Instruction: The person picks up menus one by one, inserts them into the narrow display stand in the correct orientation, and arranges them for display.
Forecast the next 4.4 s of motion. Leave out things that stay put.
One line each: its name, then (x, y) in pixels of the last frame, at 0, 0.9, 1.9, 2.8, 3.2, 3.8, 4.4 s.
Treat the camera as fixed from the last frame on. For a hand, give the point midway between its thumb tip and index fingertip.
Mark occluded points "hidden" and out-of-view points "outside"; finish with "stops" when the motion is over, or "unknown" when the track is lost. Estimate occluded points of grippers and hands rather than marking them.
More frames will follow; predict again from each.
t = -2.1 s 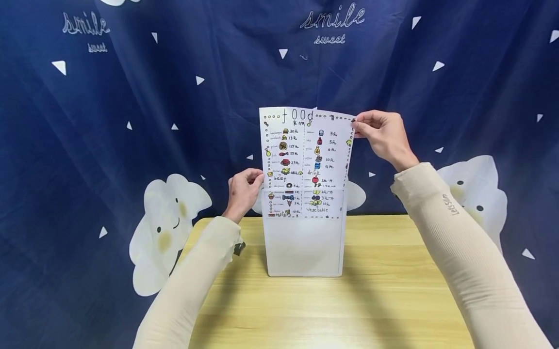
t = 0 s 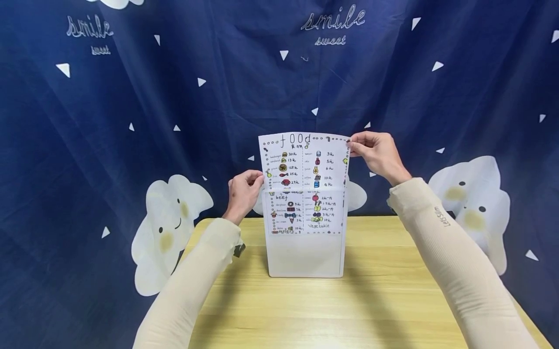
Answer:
hand-drawn food menu sheet: (305, 186) (306, 192) (305, 202) (306, 204) (306, 208) (305, 211) (305, 215)
left hand: (262, 175) (262, 177) (263, 178) (261, 158) (264, 163) (263, 167) (262, 171)
right hand: (348, 145) (347, 153) (347, 162) (347, 159) (346, 162) (347, 166) (345, 169)

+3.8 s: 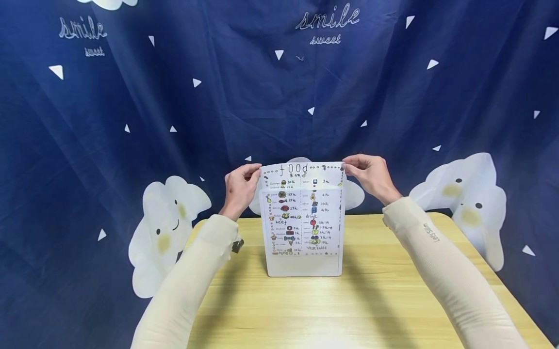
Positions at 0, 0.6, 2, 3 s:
hand-drawn food menu sheet: (302, 210) (303, 215) (302, 220) (301, 228)
left hand: (259, 167) (259, 172) (261, 178) (261, 187)
right hand: (343, 165) (342, 168) (342, 176) (341, 183)

